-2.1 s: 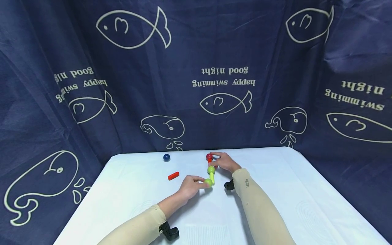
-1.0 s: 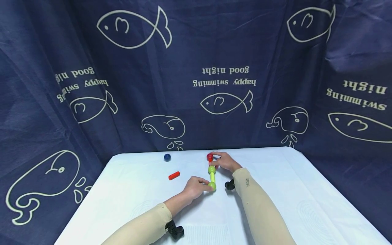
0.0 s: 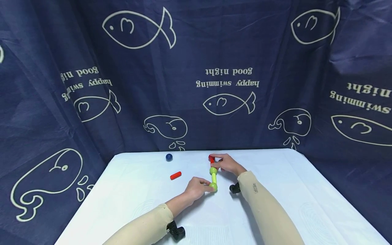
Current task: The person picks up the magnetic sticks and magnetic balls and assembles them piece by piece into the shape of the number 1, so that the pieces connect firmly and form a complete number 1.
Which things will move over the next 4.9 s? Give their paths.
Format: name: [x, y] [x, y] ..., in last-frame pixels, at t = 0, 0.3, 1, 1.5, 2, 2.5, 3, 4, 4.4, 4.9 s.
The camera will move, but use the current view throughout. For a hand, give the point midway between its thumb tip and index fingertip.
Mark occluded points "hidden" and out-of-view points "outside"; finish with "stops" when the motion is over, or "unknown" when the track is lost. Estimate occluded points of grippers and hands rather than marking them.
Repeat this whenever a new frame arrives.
left hand: [214, 189] [214, 189] [214, 189] [214, 188] [214, 188] [214, 188] [214, 188] [196, 182] [188, 178] [179, 175]
right hand: [211, 161] [211, 166] [211, 170] [211, 168] stops

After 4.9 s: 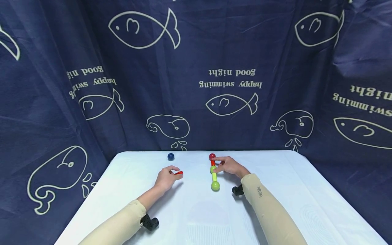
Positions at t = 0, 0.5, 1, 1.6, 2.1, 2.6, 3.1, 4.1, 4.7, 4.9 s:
red magnetic stick: [178, 174] [178, 174] [178, 175] [178, 175] [179, 176] [181, 179] [185, 181] [194, 185] [200, 188] [202, 189]
left hand: [181, 174] [178, 174] [179, 175] [178, 178] [178, 179] [181, 181] [186, 183] [194, 187] [201, 190] [203, 191]

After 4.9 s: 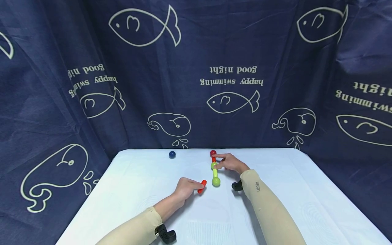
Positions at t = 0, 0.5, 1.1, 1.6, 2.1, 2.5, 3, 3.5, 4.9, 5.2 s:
red magnetic stick: [202, 186] [207, 189] [208, 191] [208, 192] [209, 192] [212, 192] stops
left hand: [203, 189] [207, 191] [209, 193] [209, 194] [209, 197] [210, 198] [214, 195] stops

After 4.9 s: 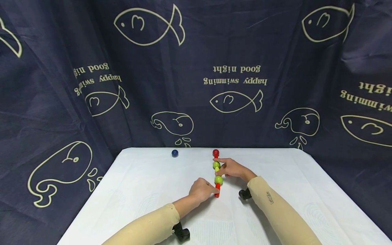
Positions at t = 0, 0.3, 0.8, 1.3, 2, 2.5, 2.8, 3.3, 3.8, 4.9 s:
left hand: [217, 194] [217, 195] [217, 195] [217, 195] [213, 192] [207, 188] [201, 182] [190, 170] [182, 158] [172, 152]

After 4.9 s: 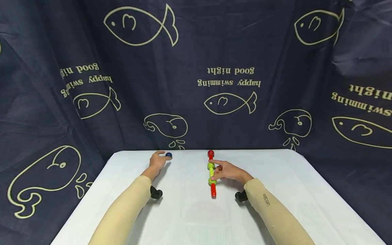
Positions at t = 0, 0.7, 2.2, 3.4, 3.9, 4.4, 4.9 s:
dark blue magnetic ball: [168, 156] [169, 156] [169, 156] [178, 160] [184, 163] [192, 169] [197, 177]
left hand: [166, 155] [168, 156] [168, 157] [178, 161] [184, 165] [192, 171] [197, 180]

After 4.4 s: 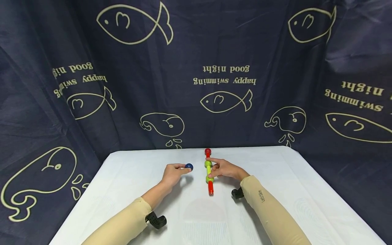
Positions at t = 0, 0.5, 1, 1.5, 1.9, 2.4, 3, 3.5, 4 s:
dark blue magnetic ball: [189, 167] [194, 176] [197, 182] [201, 189] [205, 194] [209, 197] stops
left hand: [190, 169] [195, 178] [198, 185] [202, 191] [206, 196] [211, 200] stops

